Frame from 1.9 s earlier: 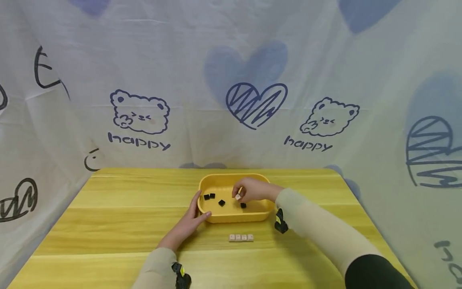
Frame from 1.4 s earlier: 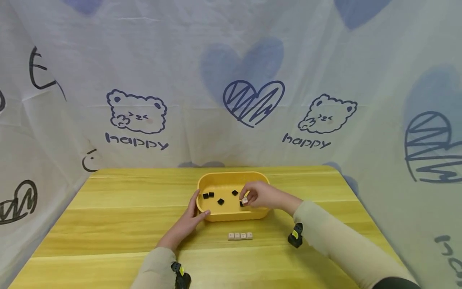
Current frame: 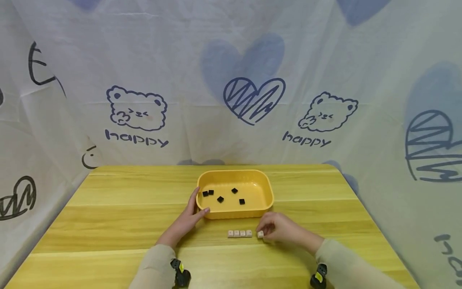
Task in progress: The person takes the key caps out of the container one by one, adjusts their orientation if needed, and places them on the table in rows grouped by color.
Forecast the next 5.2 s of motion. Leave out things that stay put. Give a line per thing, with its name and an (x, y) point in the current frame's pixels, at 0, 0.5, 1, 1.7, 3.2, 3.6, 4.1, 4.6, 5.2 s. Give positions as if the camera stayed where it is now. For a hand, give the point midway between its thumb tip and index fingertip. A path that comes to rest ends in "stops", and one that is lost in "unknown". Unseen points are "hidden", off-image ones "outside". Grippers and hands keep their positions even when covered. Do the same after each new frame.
black keycap: (242, 201) (242, 201) (242, 201) (242, 201) (242, 201) (242, 201) (244, 203) (248, 199) (253, 203)
right hand: (258, 231) (254, 230) (253, 229) (253, 227) (240, 196) (240, 198) (242, 201) (246, 198) (248, 202)

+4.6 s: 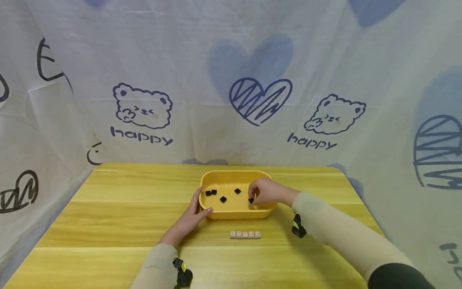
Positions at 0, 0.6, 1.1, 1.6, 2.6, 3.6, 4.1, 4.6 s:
black keycap: (251, 200) (257, 204) (255, 213) (245, 230) (233, 244) stops
right hand: (249, 199) (252, 203) (251, 212) (244, 226) (233, 240) (232, 231) (230, 208) (226, 196)

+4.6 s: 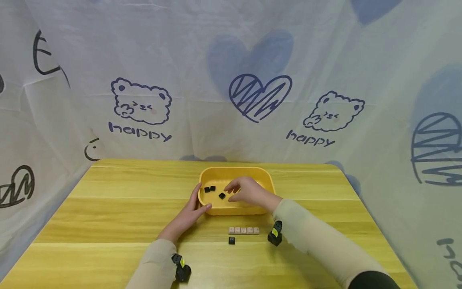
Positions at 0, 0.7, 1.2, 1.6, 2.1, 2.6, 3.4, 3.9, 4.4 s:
black keycap: (222, 195) (222, 195) (226, 195) (231, 191) (238, 190) (241, 194) (239, 218) (239, 230) (239, 240)
right hand: (225, 193) (220, 196) (222, 198) (229, 193) (235, 191) (238, 194) (237, 215) (239, 227) (238, 235)

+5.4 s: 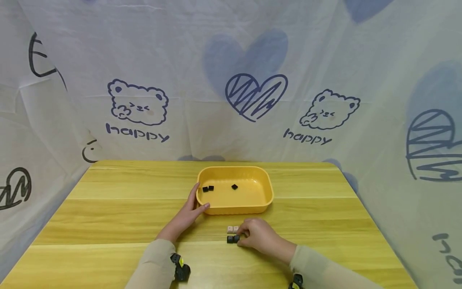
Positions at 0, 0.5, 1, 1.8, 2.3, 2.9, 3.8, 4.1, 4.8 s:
black keycap: (235, 187) (235, 187) (235, 187) (235, 187) (235, 187) (234, 189) (241, 196) (241, 194) (247, 195)
right hand: (235, 235) (234, 234) (232, 207) (231, 188) (232, 187) (232, 192) (240, 194) (238, 191) (243, 194)

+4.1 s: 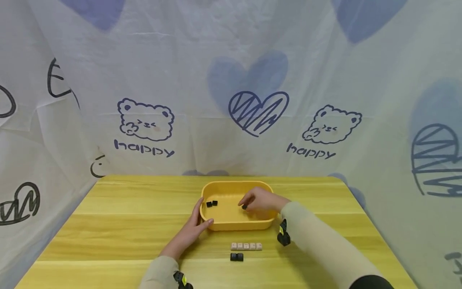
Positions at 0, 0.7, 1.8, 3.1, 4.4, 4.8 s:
black keycap: (244, 207) (250, 209) (248, 241) (247, 255) stops
right hand: (241, 204) (246, 208) (247, 239) (245, 251) (220, 211) (216, 204)

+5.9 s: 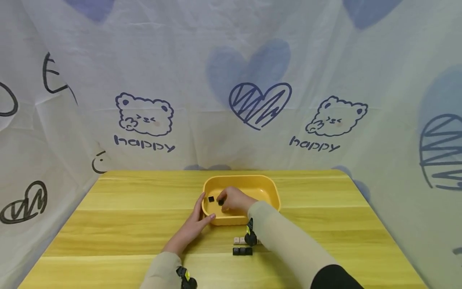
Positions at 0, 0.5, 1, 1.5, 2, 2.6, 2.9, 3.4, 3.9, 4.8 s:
black keycap: (221, 202) (228, 206) (230, 209) (237, 204) (246, 203) (257, 212) (258, 223) (264, 235) (260, 245) (257, 249)
right hand: (218, 203) (228, 204) (229, 207) (237, 203) (245, 202) (252, 211) (255, 221) (260, 233) (256, 242) (255, 246)

